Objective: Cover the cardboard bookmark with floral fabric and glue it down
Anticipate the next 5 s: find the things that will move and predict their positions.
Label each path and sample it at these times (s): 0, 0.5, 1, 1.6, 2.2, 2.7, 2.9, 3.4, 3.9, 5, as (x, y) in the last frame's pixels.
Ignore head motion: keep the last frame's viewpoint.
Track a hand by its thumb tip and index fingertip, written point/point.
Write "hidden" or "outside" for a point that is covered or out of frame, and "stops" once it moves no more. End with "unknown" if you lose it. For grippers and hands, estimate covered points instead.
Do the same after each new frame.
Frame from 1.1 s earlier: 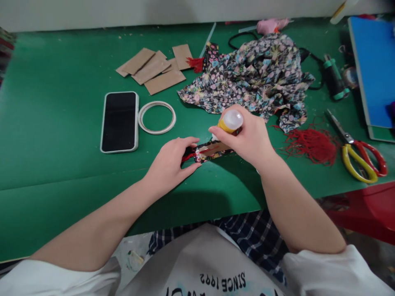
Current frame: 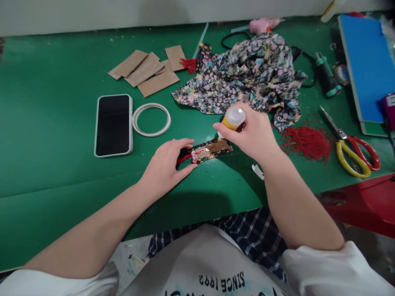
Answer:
glue bottle with yellow label: (233, 120) (241, 115) (241, 115) (240, 116) (231, 119) (240, 115) (240, 115) (226, 123) (231, 128) (210, 134)
cardboard bookmark with red tassel: (210, 150) (210, 149) (210, 149) (210, 150) (211, 150) (210, 150) (211, 150) (211, 150) (210, 150) (202, 155)
right hand: (216, 125)/(224, 118) (222, 121)/(231, 114) (223, 119)/(231, 112) (222, 118)/(232, 114) (212, 124)/(223, 122) (223, 119)/(233, 114) (222, 120)/(231, 116) (210, 129)/(221, 123) (214, 134)/(224, 129) (193, 145)/(202, 136)

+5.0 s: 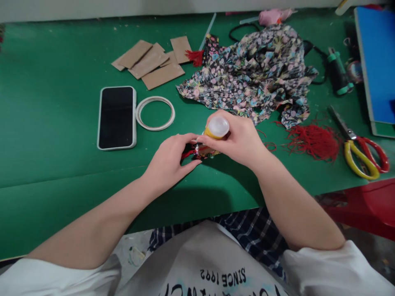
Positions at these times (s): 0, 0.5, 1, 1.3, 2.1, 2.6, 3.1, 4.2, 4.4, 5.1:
glue bottle with yellow label: (216, 129) (213, 129) (243, 115) (237, 119) (250, 115) (259, 129) (263, 128) (260, 128) (261, 127) (265, 126)
cardboard bookmark with red tassel: (207, 151) (206, 153) (215, 146) stops
right hand: (199, 140)/(208, 132) (199, 136)/(210, 131) (223, 121)/(232, 118) (218, 126)/(228, 122) (230, 121)/(239, 117) (238, 134)/(248, 131) (242, 133)/(251, 131) (238, 133)/(249, 130) (240, 133)/(249, 130) (241, 131)/(251, 128)

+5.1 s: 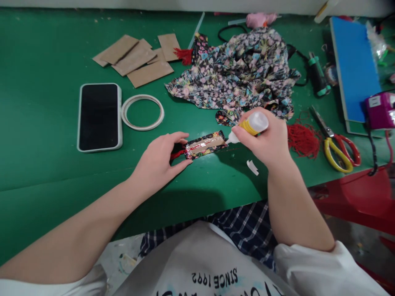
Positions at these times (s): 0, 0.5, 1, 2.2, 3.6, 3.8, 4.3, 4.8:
glue bottle with yellow label: (253, 125) (238, 132) (209, 142) (203, 147) (221, 142) (230, 139) (248, 131) (220, 139)
cardboard bookmark with red tassel: (206, 145) (204, 145) (192, 149) (188, 151) (198, 148) (201, 147) (204, 145) (199, 147)
right hand: (230, 130)/(240, 127) (217, 139)/(227, 131) (190, 153)/(199, 143) (184, 158)/(191, 148) (201, 152)/(209, 143) (209, 148)/(219, 138) (226, 137)/(235, 132) (201, 148)/(211, 140)

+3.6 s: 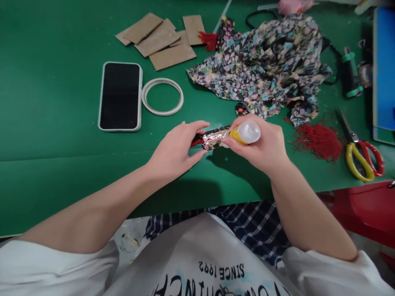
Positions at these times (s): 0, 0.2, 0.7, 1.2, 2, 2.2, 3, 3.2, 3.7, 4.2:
glue bottle with yellow label: (246, 133) (255, 131) (275, 124) (245, 130) (234, 137) (253, 133) (267, 122) (270, 117) (241, 122) (227, 115)
right hand: (223, 141)/(232, 133) (232, 138)/(241, 130) (250, 128)/(259, 125) (224, 137)/(233, 131) (214, 143)/(222, 136) (229, 139)/(238, 132) (242, 127)/(254, 123) (245, 120)/(257, 118) (216, 131)/(228, 126) (205, 125)/(217, 118)

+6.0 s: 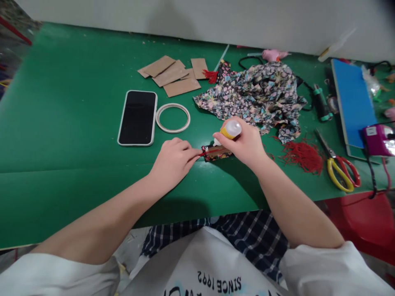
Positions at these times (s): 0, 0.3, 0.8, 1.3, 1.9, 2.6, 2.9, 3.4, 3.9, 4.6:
glue bottle with yellow label: (230, 131) (250, 129) (315, 121) (328, 114) (296, 116) (261, 117) (258, 118) (262, 118) stops
cardboard bookmark with red tassel: (217, 152) (222, 152) (223, 151) (227, 152) stops
black floral fabric strip: (249, 131) (249, 131) (249, 131) (249, 131) (270, 112) (255, 104) (259, 132) (280, 163) (277, 171) (262, 171)
left hand: (200, 156)/(202, 153) (200, 156)/(201, 153) (201, 155)/(201, 152) (233, 131)/(233, 128) (245, 112)/(245, 110) (242, 104)/(230, 111) (247, 118)/(237, 113) (250, 166)/(236, 143) (224, 149)/(223, 142) (226, 146)/(197, 106)
right hand: (214, 135)/(225, 133) (234, 132)/(242, 129) (324, 109)/(303, 120) (325, 120)/(322, 115) (287, 124)/(292, 110) (253, 126)/(257, 113) (252, 129)/(260, 109) (255, 143)/(231, 144) (250, 175)/(234, 129) (273, 141)/(239, 156)

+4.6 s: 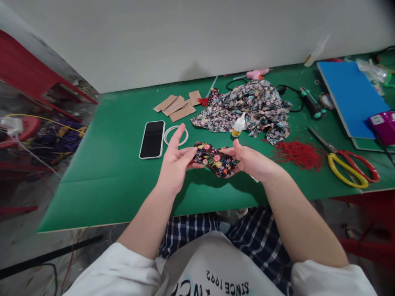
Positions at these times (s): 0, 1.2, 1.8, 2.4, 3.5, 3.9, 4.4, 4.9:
left hand: (199, 149)/(182, 126) (205, 154)/(196, 137) (206, 156)/(206, 153) (206, 158)/(208, 155) (193, 152)/(193, 147) (199, 154)/(196, 159) stops
right hand: (232, 141)/(215, 156) (229, 143)/(230, 137) (227, 142)/(228, 142) (226, 146)/(230, 147) (231, 138)/(233, 139) (233, 142)/(235, 145) (227, 147)/(232, 150) (229, 147)/(233, 150)

